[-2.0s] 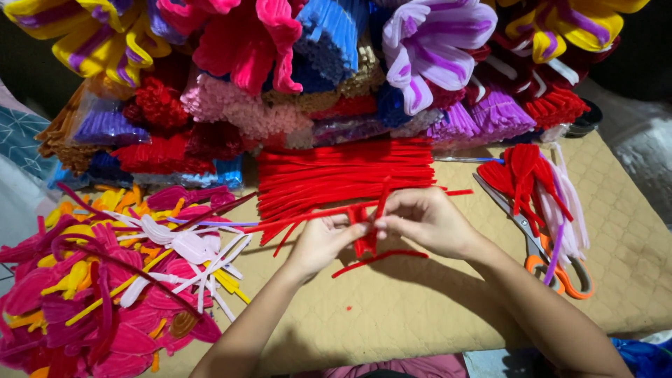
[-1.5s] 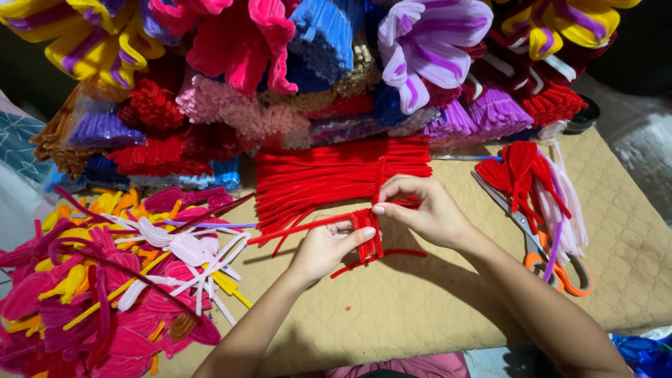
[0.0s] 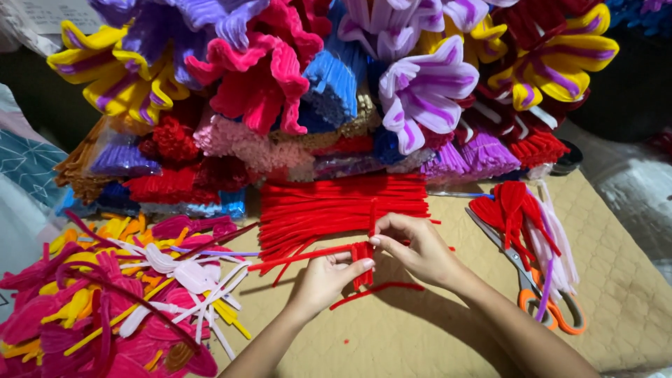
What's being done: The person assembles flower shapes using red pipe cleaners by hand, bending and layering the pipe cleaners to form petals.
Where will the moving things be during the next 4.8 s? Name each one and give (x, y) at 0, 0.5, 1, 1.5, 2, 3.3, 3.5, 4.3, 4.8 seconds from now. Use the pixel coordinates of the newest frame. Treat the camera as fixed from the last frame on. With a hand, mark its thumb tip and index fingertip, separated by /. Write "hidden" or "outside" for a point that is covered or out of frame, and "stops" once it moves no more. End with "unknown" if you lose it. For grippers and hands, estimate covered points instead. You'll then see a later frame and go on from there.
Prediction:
red pipe cleaner petal: (362, 262) (365, 264) (363, 263) (359, 257) (359, 259) (361, 260) (364, 260) (373, 269) (374, 272)
left hand: (372, 263)/(372, 260) (377, 266)/(378, 256) (374, 263)/(374, 255) (367, 258)/(366, 261) (370, 263)/(370, 259) (372, 264)/(370, 263) (370, 264)/(371, 262) (385, 278)/(384, 267) (385, 276)/(387, 269)
right hand: (372, 239)/(373, 243) (376, 238)/(372, 237) (371, 237)/(371, 229) (373, 243)/(368, 232) (380, 247)/(368, 242) (373, 252)/(375, 243) (376, 248)/(381, 248) (384, 240)/(380, 246) (369, 255)/(369, 255)

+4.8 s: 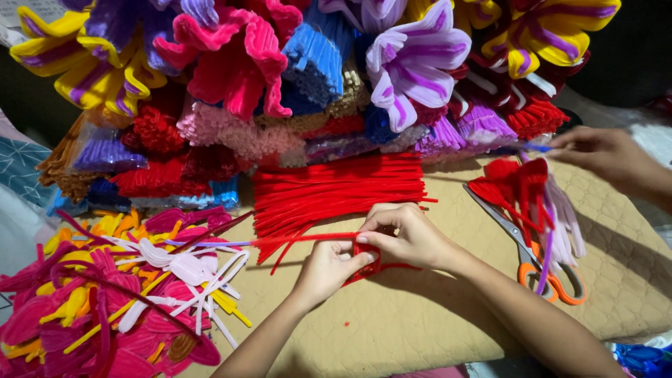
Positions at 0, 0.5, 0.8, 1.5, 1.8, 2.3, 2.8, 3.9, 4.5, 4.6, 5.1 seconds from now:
red pipe cleaner petal: (366, 255) (367, 241) (368, 240) (368, 264) (367, 260) (357, 248) (356, 246) (360, 258) (359, 259) (358, 256) (355, 247)
left hand: (378, 259)/(380, 251) (348, 236)/(347, 212) (357, 242)/(354, 234) (392, 281)/(414, 274) (388, 273)/(411, 270) (375, 257)/(379, 242) (378, 260)/(387, 250) (373, 271)/(390, 270) (374, 272)/(388, 268) (375, 272)/(391, 270) (377, 267)/(402, 266)
right hand: (360, 239)/(360, 239) (365, 229)/(365, 231) (363, 230)/(363, 232) (363, 248)/(361, 251) (376, 238)/(368, 236) (374, 239)/(371, 241) (371, 238)/(362, 235) (384, 241)/(384, 243) (382, 247)/(379, 250) (379, 242)/(377, 244) (372, 238)/(370, 222)

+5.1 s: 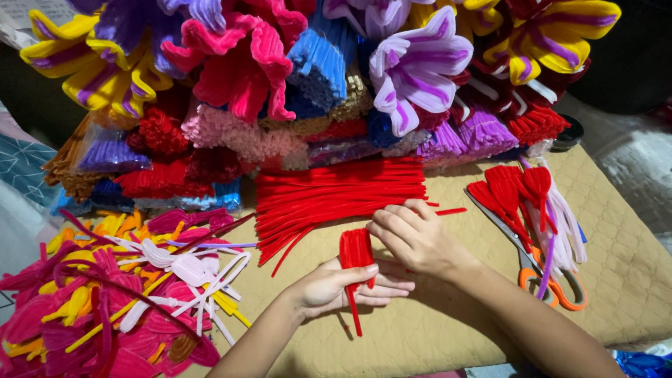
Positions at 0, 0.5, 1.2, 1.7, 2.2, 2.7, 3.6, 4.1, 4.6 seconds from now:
red pipe cleaner petal: (356, 251) (361, 261) (359, 251) (360, 255) (371, 270) (339, 243) (321, 243) (313, 243) (316, 248)
left hand: (379, 271)/(403, 271) (376, 279)/(393, 273) (378, 267)/(388, 252) (384, 276)/(402, 282) (392, 301)/(417, 302) (365, 243)/(382, 247) (345, 230)/(357, 198) (333, 225)/(340, 191) (339, 230)/(348, 194)
right hand: (373, 242)/(372, 226) (381, 242)/(385, 253) (373, 247)/(372, 246) (382, 239)/(364, 230) (386, 266)/(373, 263) (383, 225)/(375, 223) (361, 235)/(350, 231) (344, 258)/(341, 225) (350, 249)/(350, 239)

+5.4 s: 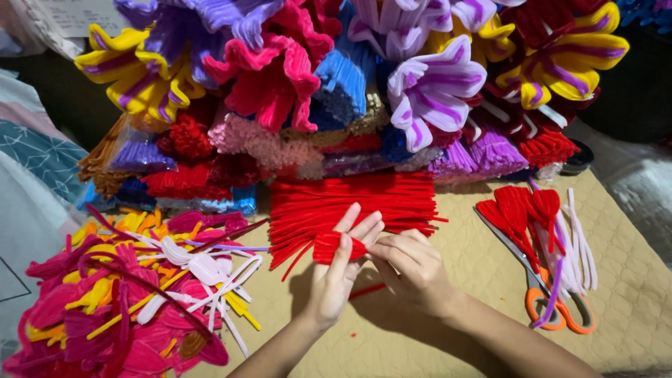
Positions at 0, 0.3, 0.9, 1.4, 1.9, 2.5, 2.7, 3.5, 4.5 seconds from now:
red pipe cleaner petal: (336, 249) (338, 246) (337, 282) (341, 280) (342, 289) (372, 252) (380, 244) (368, 254) (362, 266)
left hand: (344, 239)/(355, 208) (292, 228)/(321, 194) (360, 268)/(361, 268) (358, 269)/(357, 273) (362, 284)/(352, 288) (367, 255)/(361, 262) (373, 250)/(363, 253) (367, 253)/(357, 259) (374, 267)/(364, 268)
right hand: (371, 254)/(370, 250) (373, 251)/(372, 245) (367, 256)/(368, 262) (371, 256)/(371, 263) (403, 254)/(393, 251) (377, 247)/(384, 246) (380, 242)/(381, 242) (384, 259)/(384, 258) (378, 258)/(380, 259)

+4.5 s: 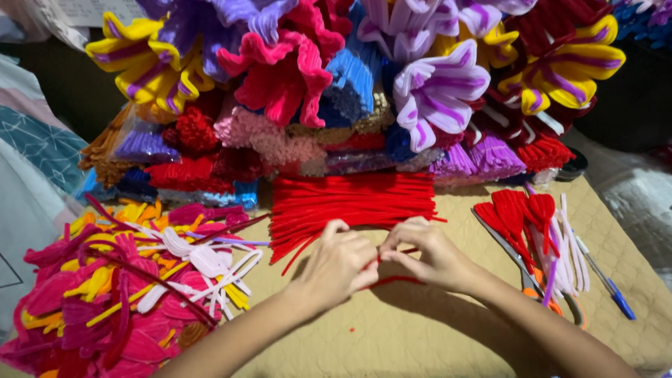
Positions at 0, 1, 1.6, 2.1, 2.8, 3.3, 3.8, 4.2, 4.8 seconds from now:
red pipe cleaner petal: (373, 262) (516, 210) (509, 212) stops
bunch of red pipe cleaners: hidden hidden hidden hidden (358, 210) (365, 190) (353, 216) (364, 205) (374, 302)
left hand: (379, 265)/(369, 266) (526, 353)/(542, 333) unknown
right hand: (383, 257)/(386, 257) (515, 225)/(520, 227) (480, 223)/(486, 213) (412, 221)/(411, 211) (364, 227)/(365, 216) (383, 225)/(378, 213) (374, 236)/(384, 235) (399, 241)/(404, 248) (387, 360)/(393, 372)

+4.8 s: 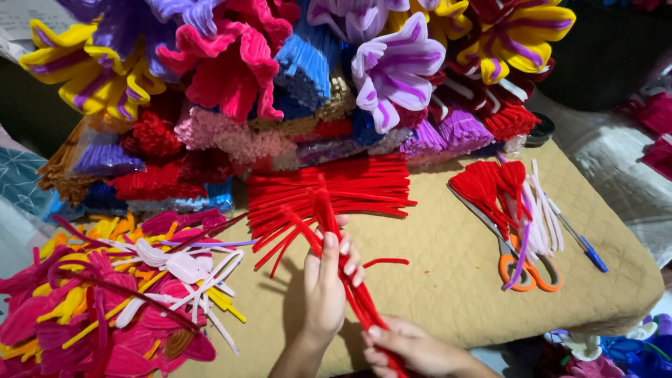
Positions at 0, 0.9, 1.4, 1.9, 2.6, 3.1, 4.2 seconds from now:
bunch of red pipe cleaners: (350, 279) (365, 287) (365, 285) (367, 279) (378, 268) (374, 279) (368, 280)
left hand: (330, 234)/(351, 222) (375, 258)/(388, 280) (378, 259)/(386, 275) (378, 272)/(390, 265) (382, 269)/(390, 272) (381, 261)/(399, 255) (376, 261)/(386, 276)
right hand: (368, 333)/(375, 344) (380, 251)/(367, 262) (402, 236)/(396, 232) (400, 234)/(395, 233) (402, 242)/(405, 230) (406, 228)/(401, 224) (419, 247)/(412, 228)

